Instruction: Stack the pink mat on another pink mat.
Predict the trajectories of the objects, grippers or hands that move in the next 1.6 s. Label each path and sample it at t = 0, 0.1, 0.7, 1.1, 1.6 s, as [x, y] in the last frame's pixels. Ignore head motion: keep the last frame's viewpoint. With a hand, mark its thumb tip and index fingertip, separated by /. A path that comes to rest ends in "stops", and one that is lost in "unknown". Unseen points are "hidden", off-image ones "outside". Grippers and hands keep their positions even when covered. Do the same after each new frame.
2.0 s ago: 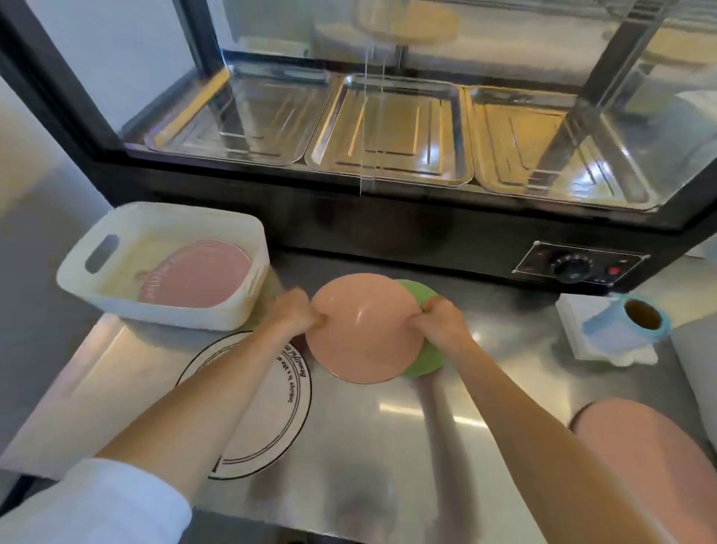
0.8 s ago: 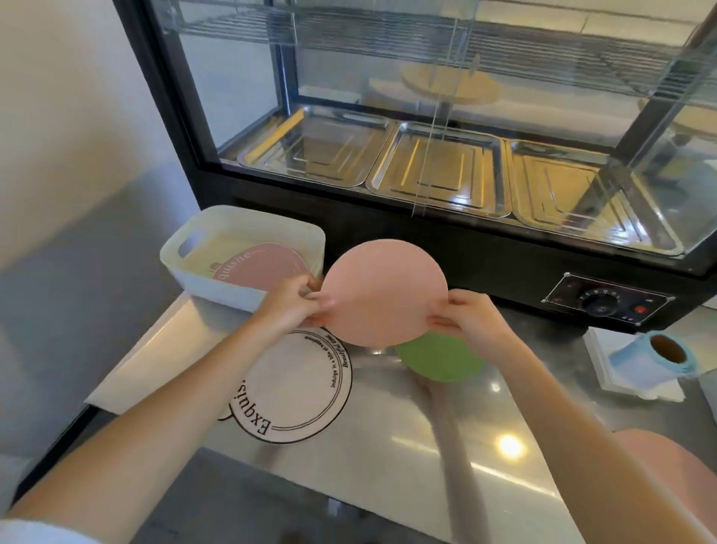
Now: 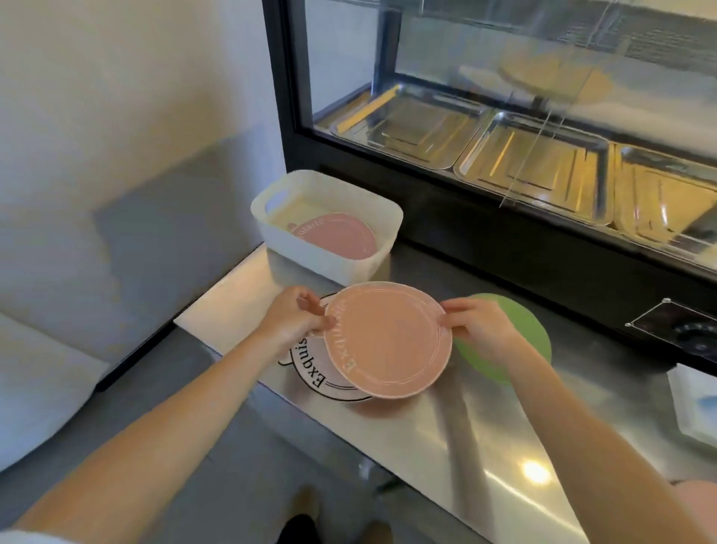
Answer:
pink round mat with white lettering: [388, 340] [379, 337] [351, 344] stops
left hand: [334, 326]/[322, 306] [326, 337]/[319, 323] [297, 334]/[297, 335] [297, 336]/[292, 337] [298, 337]/[285, 335]
right hand: [434, 324]/[428, 307] [426, 326]/[418, 320] [392, 324]/[392, 321] [394, 320]/[392, 320] [399, 318]/[401, 318]

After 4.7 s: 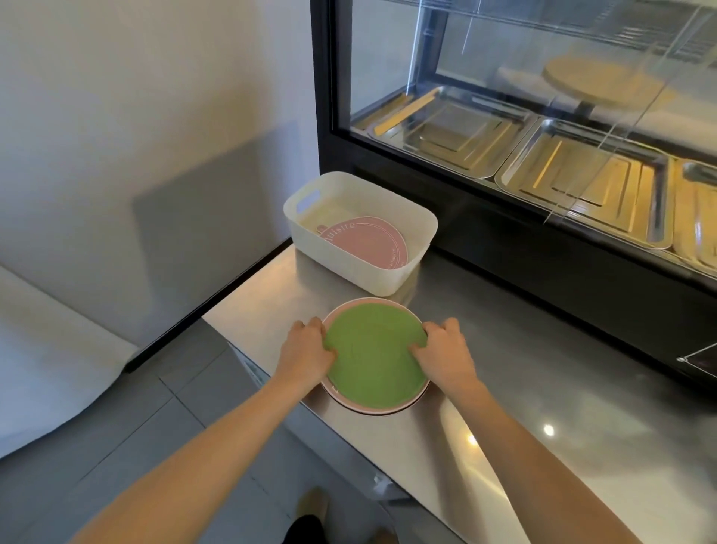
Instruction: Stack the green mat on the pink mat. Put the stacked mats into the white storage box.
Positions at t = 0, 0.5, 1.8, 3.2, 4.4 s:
pink round mat with white lettering: [375, 409] [373, 412] [406, 367] [362, 199] [403, 254]
green round mat: [375, 354] [375, 356] [390, 296] [360, 252] [367, 253]
left hand: [328, 346]/[321, 329] [325, 345]/[314, 353] [337, 287]/[341, 270] [318, 210]/[321, 221] [481, 184]/[467, 183]
right hand: [416, 341]/[421, 330] [418, 340]/[427, 348] [437, 286]/[432, 267] [399, 249]/[389, 246] [574, 225]/[589, 234]

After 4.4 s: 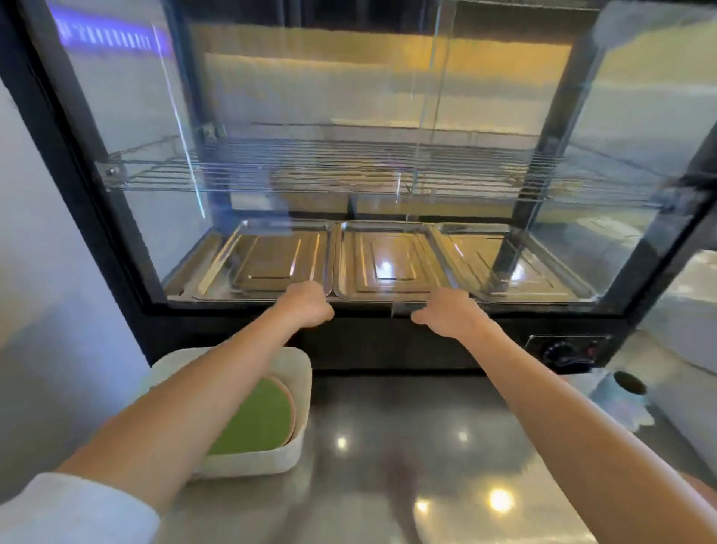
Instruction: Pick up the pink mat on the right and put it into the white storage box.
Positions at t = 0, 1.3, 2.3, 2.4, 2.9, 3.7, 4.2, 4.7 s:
plain pink round mat: hidden [701, 535] outside outside [616, 446] [264, 360] [227, 394] [229, 409]
left hand: [329, 311]/[316, 311] [653, 486]/[642, 481] outside outside [607, 434]/[602, 395] [229, 350]/[237, 341] [189, 383]/[199, 365] [191, 402]/[189, 391]
right hand: [413, 314]/[424, 313] outside outside outside [656, 442]/[630, 434] [302, 339]/[302, 344] [264, 373]/[265, 365] [266, 388]/[275, 395]

